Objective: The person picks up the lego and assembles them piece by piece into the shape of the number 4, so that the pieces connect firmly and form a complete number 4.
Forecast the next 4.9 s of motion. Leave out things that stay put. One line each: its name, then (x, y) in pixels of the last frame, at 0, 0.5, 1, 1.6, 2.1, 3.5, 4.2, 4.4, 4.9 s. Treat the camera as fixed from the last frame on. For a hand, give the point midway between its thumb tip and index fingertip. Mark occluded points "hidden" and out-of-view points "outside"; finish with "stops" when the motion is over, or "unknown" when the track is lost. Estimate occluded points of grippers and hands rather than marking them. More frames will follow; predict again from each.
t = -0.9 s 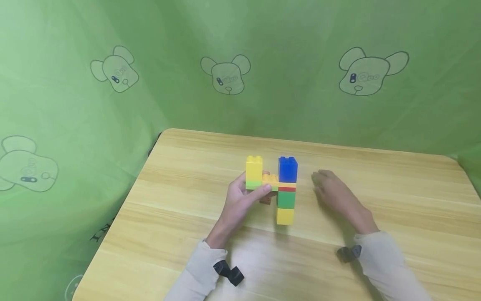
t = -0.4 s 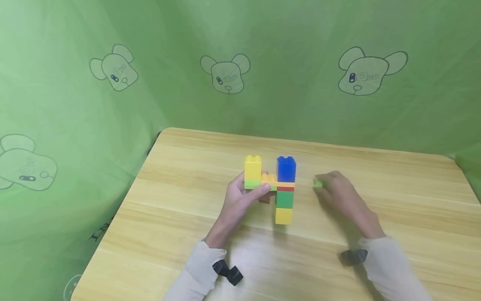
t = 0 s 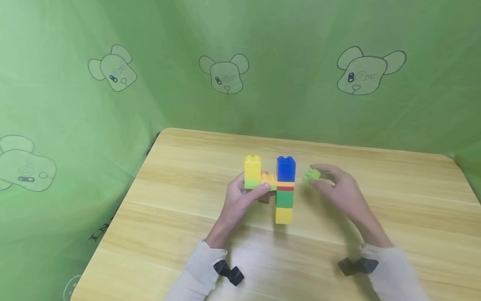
multicolored lego assembly: (283, 186) (286, 188) (292, 192) (294, 195) (294, 193) (294, 192) (306, 190) stops
light green lego brick: (312, 175) (314, 165) (312, 159) (304, 164) (302, 164) (301, 163) (316, 160) stops
left hand: (279, 178) (283, 181) (288, 183) (290, 185) (290, 185) (290, 184) (273, 181) (280, 190) (278, 198)
right hand: (321, 172) (327, 164) (324, 156) (316, 162) (307, 173) (309, 170) (324, 169) stops

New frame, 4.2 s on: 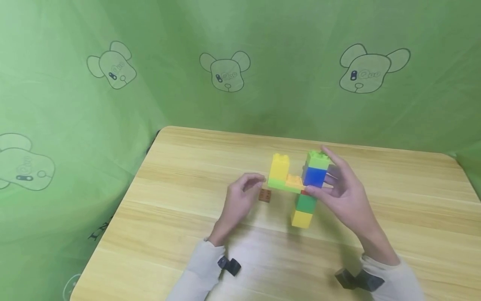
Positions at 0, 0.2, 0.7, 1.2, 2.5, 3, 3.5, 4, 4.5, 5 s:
multicolored lego assembly: (307, 190) (308, 190) (309, 191) (310, 192) (305, 198) (307, 200) (307, 202) (307, 200) (308, 198) (308, 197)
light green lego brick: (318, 160) (318, 160) (319, 162) (320, 163) (311, 168) (311, 169) (311, 170) (312, 168) (315, 166) (315, 165)
brown lego brick: (265, 196) (265, 195) (266, 196) (264, 195) (271, 162) (275, 169) (276, 169) (275, 168) (277, 162) (279, 161)
left hand: (274, 180) (281, 189) (278, 197) (281, 193) (279, 157) (292, 184) (293, 183) (292, 183) (285, 175) (286, 175)
right hand: (326, 169) (326, 169) (328, 171) (328, 172) (321, 176) (323, 178) (323, 178) (322, 182) (325, 187) (327, 186)

